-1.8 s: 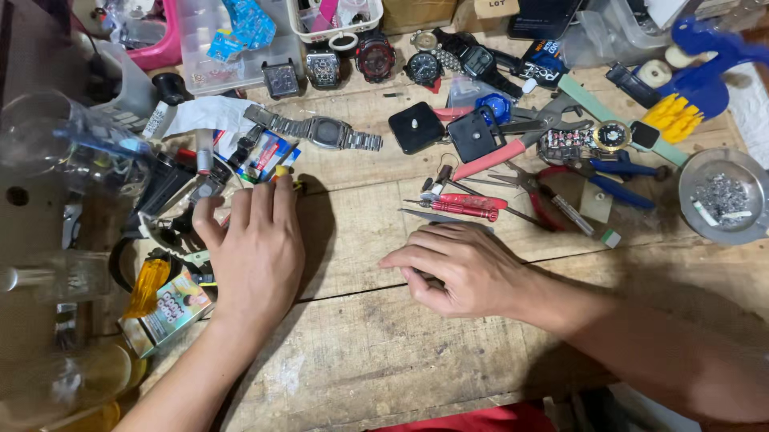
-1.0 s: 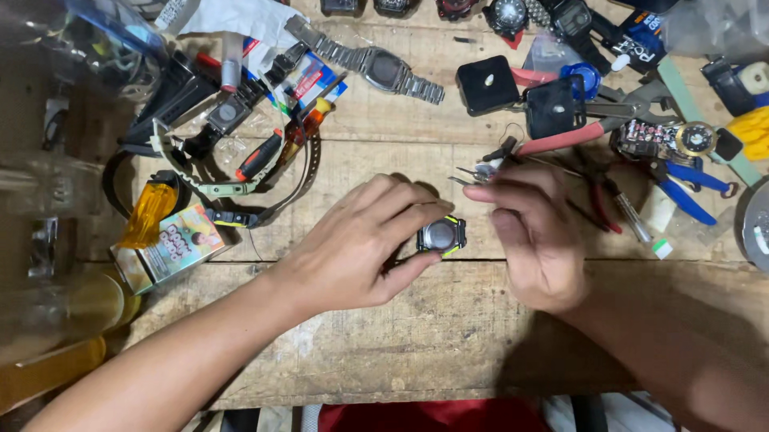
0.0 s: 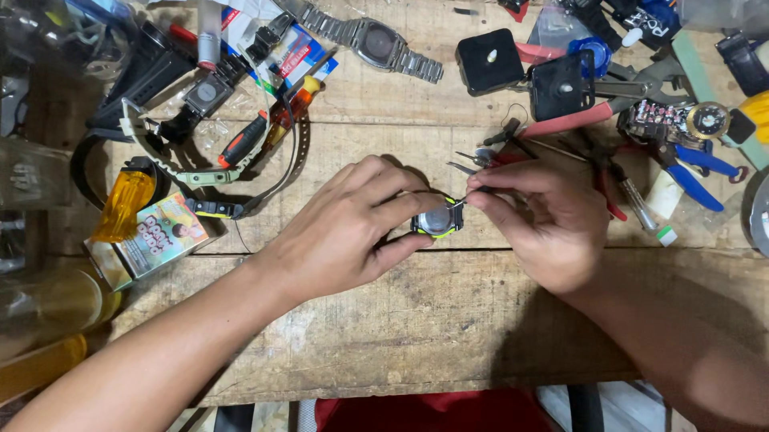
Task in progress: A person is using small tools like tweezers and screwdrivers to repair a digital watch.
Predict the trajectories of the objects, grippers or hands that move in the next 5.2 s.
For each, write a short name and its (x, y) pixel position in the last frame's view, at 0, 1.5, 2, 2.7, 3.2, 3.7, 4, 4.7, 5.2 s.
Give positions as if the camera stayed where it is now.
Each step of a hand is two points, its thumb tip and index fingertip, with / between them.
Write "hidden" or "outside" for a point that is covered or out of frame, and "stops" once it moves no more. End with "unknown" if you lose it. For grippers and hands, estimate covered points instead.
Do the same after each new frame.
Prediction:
right hand: (472, 200)/(485, 181) (466, 211)/(473, 199) (458, 218)/(478, 204) (467, 208)/(477, 190) (463, 209)/(472, 200) (462, 212)/(471, 200) (469, 214)/(477, 197) (466, 207)/(478, 190) (473, 199)/(482, 179)

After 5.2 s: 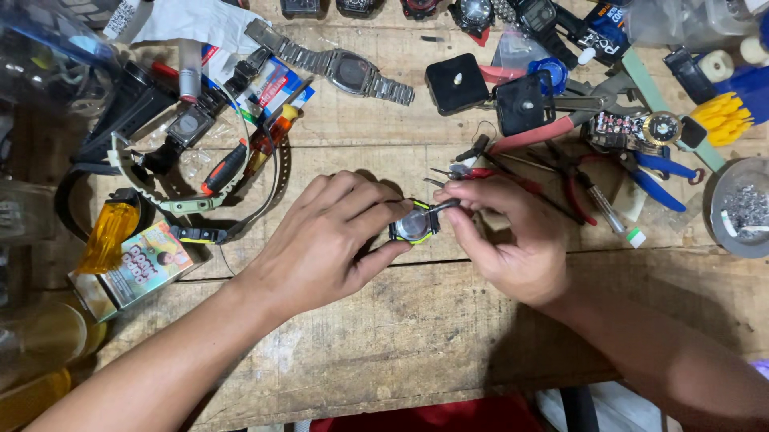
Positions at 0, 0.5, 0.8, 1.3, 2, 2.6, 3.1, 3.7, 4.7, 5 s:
small black precision screwdriver: (446, 205) (441, 208) (441, 208) (441, 219) (438, 224) (437, 225) (437, 230) (439, 227) (435, 228) hidden
right hand: (448, 212)/(454, 193) (449, 210)/(448, 194) (444, 214)/(445, 196) (450, 220)/(449, 202) (444, 224)/(444, 209) (446, 222)/(440, 211) (437, 239)/(450, 224) (447, 224)/(447, 213) (436, 232)/(441, 219) (435, 233)/(434, 217)

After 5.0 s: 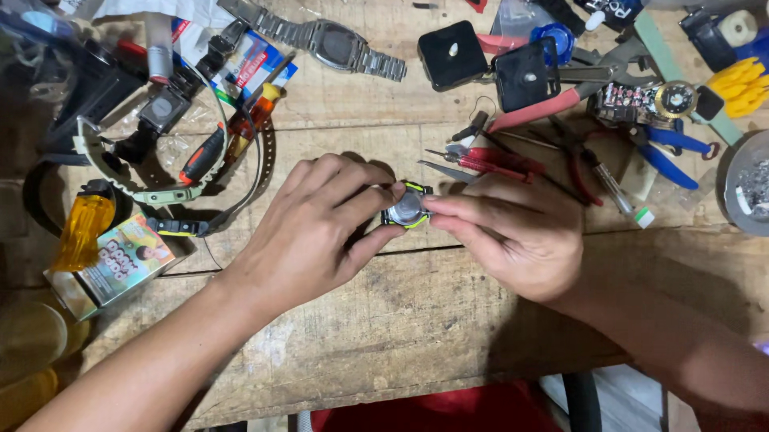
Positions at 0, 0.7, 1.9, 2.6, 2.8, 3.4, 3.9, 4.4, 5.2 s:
gray metal tweezers: (452, 173) (452, 173) (452, 173) (452, 173) (452, 173) (452, 173) (472, 178) (482, 182) (482, 182)
left hand: (404, 235)/(402, 196) (404, 236)/(402, 200) (408, 243)/(412, 183) (411, 245)/(415, 177) (411, 246)/(409, 178) (413, 247)/(406, 174) (410, 245)/(406, 176) (408, 244)/(404, 174) (413, 249)/(406, 182)
right hand: (429, 219)/(427, 202) (440, 211)/(426, 200) (441, 224)/(446, 202) (501, 184)/(498, 183) (505, 180)/(503, 180) (505, 179)/(506, 164) (509, 187)/(509, 169) (563, 162)/(564, 149) (650, 134)/(640, 124)

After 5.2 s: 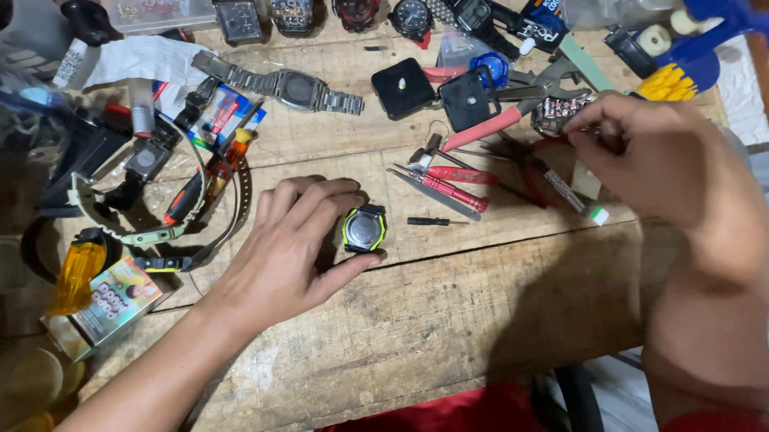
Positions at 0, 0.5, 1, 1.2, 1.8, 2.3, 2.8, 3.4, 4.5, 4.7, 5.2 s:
black-handled mini screwdriver: hidden hidden (444, 150) (434, 137) (398, 200) (397, 202) (398, 203) (393, 203) (386, 205) (384, 195) (375, 211)
left hand: (377, 264)/(366, 204) (377, 263)/(366, 202) (377, 264)/(364, 202) (373, 263)/(359, 202) (369, 264)/(360, 218) (371, 263)/(350, 236) stops
right hand: (586, 140)/(578, 132) (581, 156)/(582, 154) (407, 180)/(414, 144) (422, 149)/(419, 144) (411, 192)/(407, 177) (411, 190)/(418, 182) (411, 190)/(421, 186) (391, 198)/(407, 194) (382, 204)/(367, 211) (379, 204)/(369, 197) (377, 203)/(370, 188)

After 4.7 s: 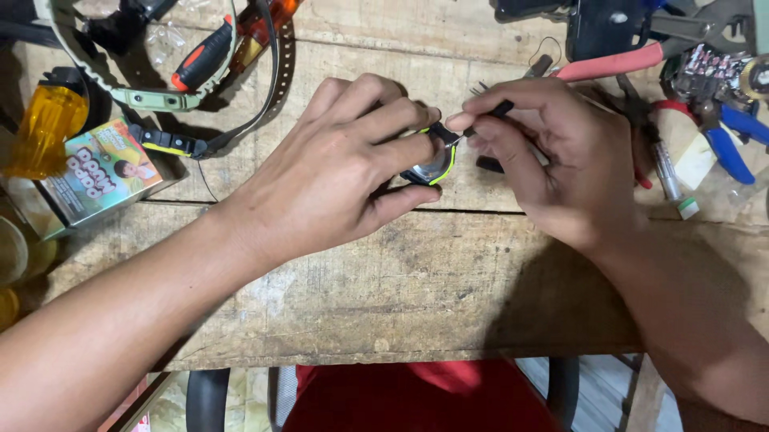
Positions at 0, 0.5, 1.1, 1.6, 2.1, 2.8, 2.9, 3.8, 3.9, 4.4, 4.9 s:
black-handled mini screwdriver: (487, 118) (467, 136) (469, 132) (476, 129) (463, 138) (467, 135) (468, 134) (458, 141) (460, 140) (468, 134) (476, 128)
right hand: (475, 128)/(464, 114) (470, 126)/(473, 101) (487, 115)/(464, 118) (462, 137)/(447, 129) (464, 126)/(475, 104) (481, 120)/(475, 112) (480, 118)/(473, 110) (455, 146)/(449, 114) (458, 144)/(456, 110) (468, 137)/(458, 100) (474, 138)/(461, 99)

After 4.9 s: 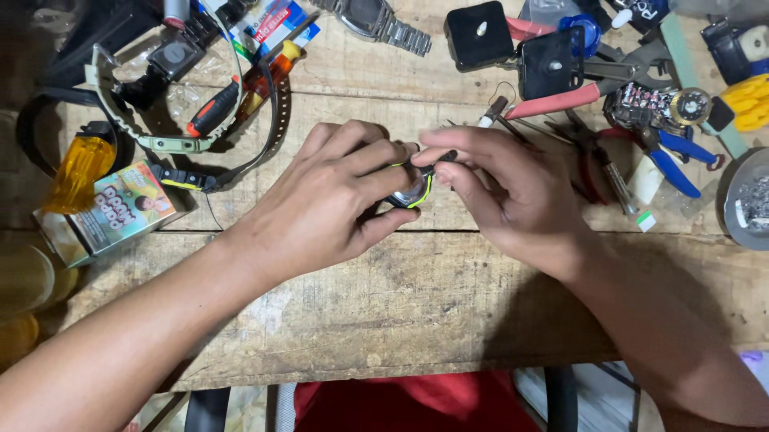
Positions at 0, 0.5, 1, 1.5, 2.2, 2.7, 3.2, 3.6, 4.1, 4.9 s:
right hand: (440, 169)/(427, 138) (432, 166)/(434, 146) (452, 156)/(428, 149) (427, 168)/(425, 139) (431, 167)/(431, 155) (444, 166)/(434, 152) (451, 163)/(430, 159) (436, 169)/(429, 153) (435, 175)/(427, 159) (453, 168)/(438, 158)

